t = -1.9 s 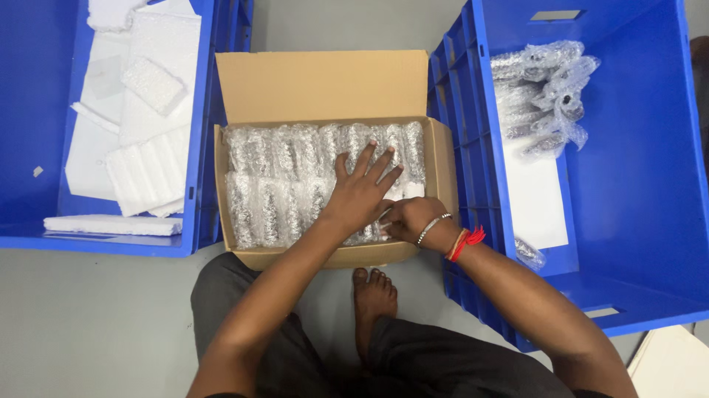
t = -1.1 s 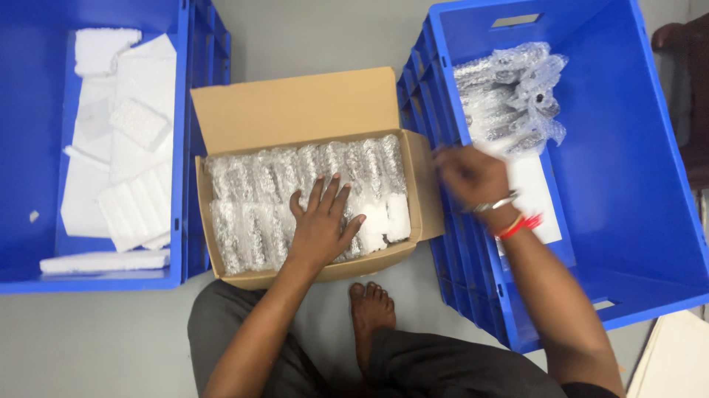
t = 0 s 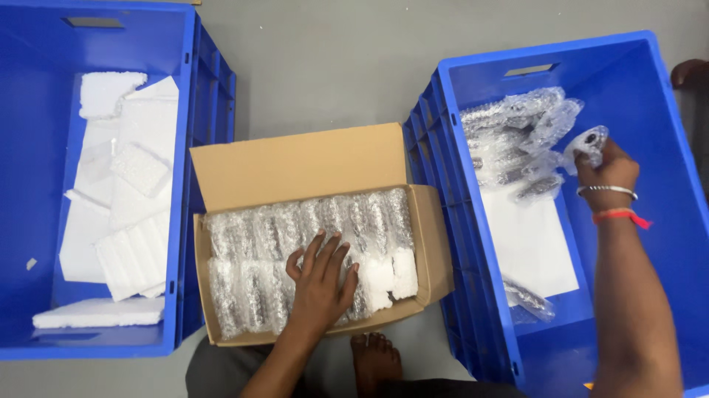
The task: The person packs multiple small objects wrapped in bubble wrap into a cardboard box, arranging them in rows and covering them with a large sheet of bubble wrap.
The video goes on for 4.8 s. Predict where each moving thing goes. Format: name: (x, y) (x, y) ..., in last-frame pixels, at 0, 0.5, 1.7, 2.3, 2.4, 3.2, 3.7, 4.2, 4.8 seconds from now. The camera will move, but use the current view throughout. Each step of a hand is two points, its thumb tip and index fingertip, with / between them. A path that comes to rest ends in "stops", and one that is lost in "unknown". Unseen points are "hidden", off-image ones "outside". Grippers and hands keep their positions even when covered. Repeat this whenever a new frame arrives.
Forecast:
small bubble-wrapped metal piece: (585, 149) (429, 319) (418, 291) (366, 282) (367, 279) (365, 290) (365, 290) (365, 290) hidden
small bubble-wrapped metal piece: (496, 174) (496, 174) (496, 174) (496, 174) (496, 174) (493, 178) (490, 181) (529, 205) (379, 274)
left hand: (352, 267)/(345, 247) (430, 348)/(431, 292) (378, 289)/(378, 258) (353, 318)/(345, 269) (353, 319)/(347, 269) (374, 327)/(373, 294) (371, 327)/(372, 297) (371, 329)/(371, 299) (369, 329)/(364, 293)
right hand: (579, 154)/(588, 145) (429, 333)/(423, 309) (406, 311)/(407, 276) (361, 298)/(376, 268) (362, 298)/(378, 269) (504, 162)/(500, 158) (460, 187)/(462, 181) (541, 229)/(563, 216) (385, 300)/(398, 266)

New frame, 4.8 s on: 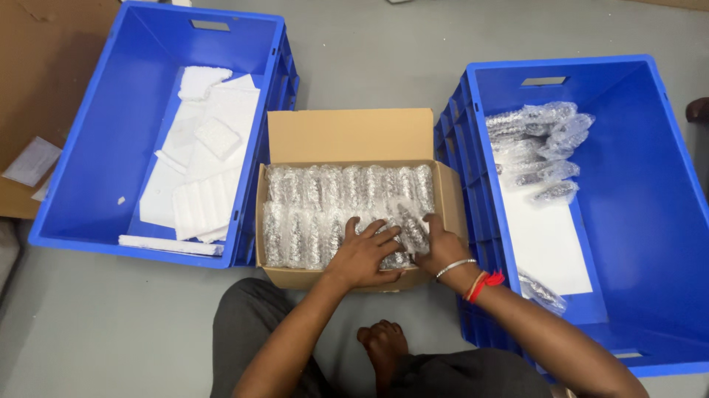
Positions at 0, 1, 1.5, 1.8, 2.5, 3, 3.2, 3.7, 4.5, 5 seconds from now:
small bubble-wrapped metal piece: (411, 229) (412, 244) (408, 250) stops
small bubble-wrapped metal piece: (553, 193) (553, 193) (553, 193) (561, 197) (555, 203) (428, 224) (428, 226) (429, 222) (431, 230) (427, 233)
left hand: (399, 275)/(396, 246) (425, 281)/(424, 224) (414, 278)/(421, 234) (420, 276)/(422, 233) (418, 279)/(422, 243) (419, 278)/(418, 243) (419, 278)/(419, 242) (415, 280)/(418, 240) (415, 280)/(418, 243) (414, 271)/(413, 242)
right hand: (414, 255)/(427, 227) (421, 255)/(424, 248) (558, 206)/(562, 183) (572, 219)/(566, 200) (550, 197)/(559, 197) (419, 206)/(441, 211) (420, 211)/(440, 218) (423, 238)/(434, 216) (438, 225)/(434, 206) (428, 226)/(425, 213)

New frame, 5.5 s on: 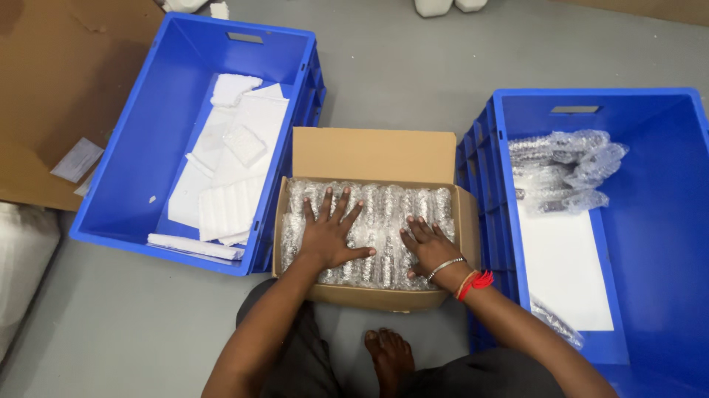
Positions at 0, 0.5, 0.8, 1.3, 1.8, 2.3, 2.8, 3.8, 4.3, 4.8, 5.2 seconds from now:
small bubble-wrapped metal piece: (556, 322) (556, 322) (556, 322) (556, 322) (556, 322) (556, 322) (556, 322) (556, 322) (556, 322) (556, 322) (569, 335)
left hand: (374, 253)/(359, 201) (374, 255)/(357, 202) (370, 258)/(352, 201) (341, 269)/(336, 207) (342, 268)/(336, 207) (342, 270)/(337, 209) (337, 275)/(341, 215) (338, 285)/(347, 224) (337, 251)/(323, 210) (325, 263)/(310, 248) (319, 263)/(306, 247)
right hand: (411, 276)/(401, 231) (408, 261)/(408, 197) (412, 271)/(408, 197) (418, 296)/(384, 220) (366, 282)/(363, 207) (368, 284)/(362, 209) (392, 284)/(386, 206) (415, 282)/(388, 219) (445, 267)/(435, 224) (536, 286)/(558, 263) (540, 317)/(538, 308)

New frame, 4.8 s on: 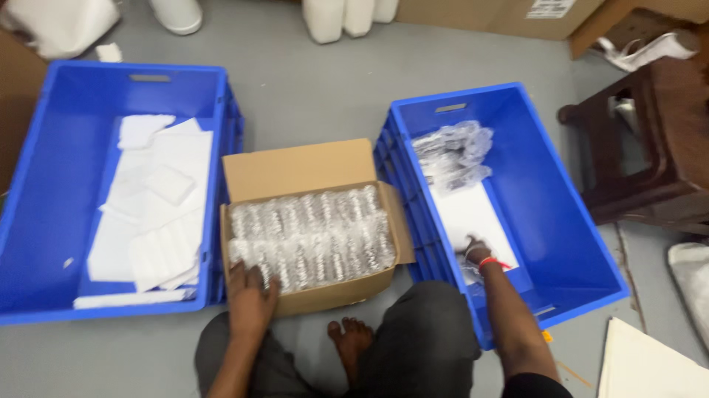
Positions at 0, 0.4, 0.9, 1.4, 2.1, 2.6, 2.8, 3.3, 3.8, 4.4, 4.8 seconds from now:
small bubble-wrapped metal piece: (470, 268) (480, 276) (480, 229) (372, 260) (333, 276) (323, 276) (322, 278) (316, 280) (313, 282) (318, 281) (330, 283)
left hand: (275, 277)/(257, 268) (269, 278)/(253, 267) (322, 268)/(315, 253) (377, 278)/(377, 265) (331, 278)/(332, 264) (337, 277)/(318, 263) (320, 274)/(313, 262) (335, 287)/(321, 275) (307, 262)/(309, 265) (314, 241)/(310, 255) (322, 253)/(321, 237)
right hand: (451, 246)/(462, 224) (461, 271)/(459, 265) (490, 230)/(493, 219) (409, 251)/(397, 225) (355, 277)/(346, 269) (345, 282)/(329, 269) (334, 307)/(323, 269) (341, 297)/(329, 269) (329, 312)/(328, 271) (327, 306)/(326, 277) (334, 297)/(331, 288)

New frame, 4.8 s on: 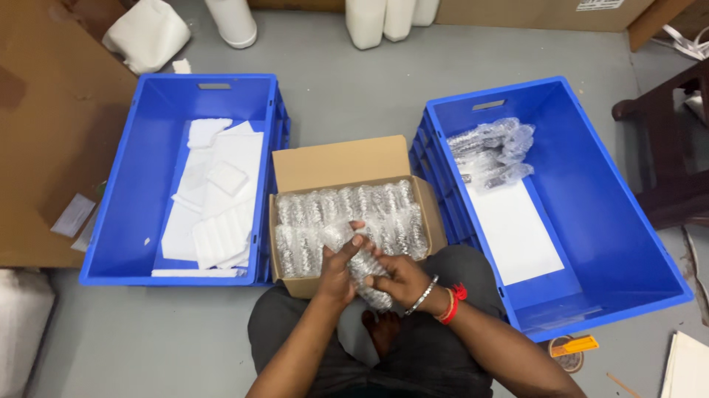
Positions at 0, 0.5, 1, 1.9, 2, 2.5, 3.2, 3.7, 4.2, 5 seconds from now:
small bubble-wrapped metal piece: (360, 265) (376, 238) (290, 278) (322, 217) (343, 217) (290, 219) (274, 218) (276, 216) (296, 209) hidden
left hand: (355, 238)/(355, 225) (385, 246)/(393, 234) (301, 275)/(297, 267) (335, 223)/(340, 226) (339, 216)/(344, 222) (316, 248)/(278, 237) (292, 229)/(274, 216) (291, 231)/(276, 218) (293, 228)/(268, 218) (293, 278)/(290, 273)
right hand: (365, 280)/(362, 274) (383, 283)/(379, 252) (505, 151)/(527, 141) (390, 209)/(386, 188) (362, 232)/(355, 200) (311, 190)/(292, 199) (295, 209)/(281, 210) (287, 210)/(279, 208) (322, 207)/(312, 185) (458, 231)/(474, 225)

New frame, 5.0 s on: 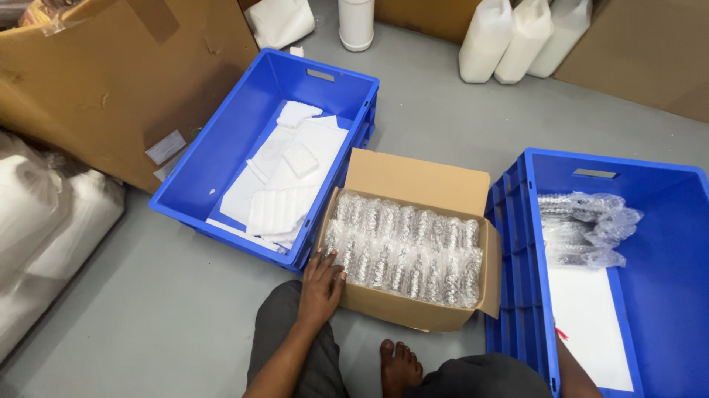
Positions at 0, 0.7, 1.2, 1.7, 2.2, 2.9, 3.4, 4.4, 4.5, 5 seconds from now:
large bubble wrap sheet: hidden hidden hidden (471, 258) (404, 232) (404, 234) (401, 229) (401, 240) (402, 242) (406, 231)
left hand: (342, 274)/(340, 269) (344, 275)/(342, 268) (344, 272)/(342, 266) (407, 248)/(397, 215) (371, 238)/(298, 199) (357, 240)/(360, 213) (330, 218)/(337, 198) (337, 234)/(339, 231) (337, 237)/(336, 237) (407, 272)/(396, 228)
right hand: (520, 292)/(540, 292) (648, 310)/(630, 279) (555, 298)/(522, 273) (502, 248)/(447, 242) (452, 237)/(453, 221) (447, 238)/(450, 207) (471, 210)/(473, 200) (456, 230)/(464, 214) (453, 226)/(460, 215) (443, 248)/(445, 250)

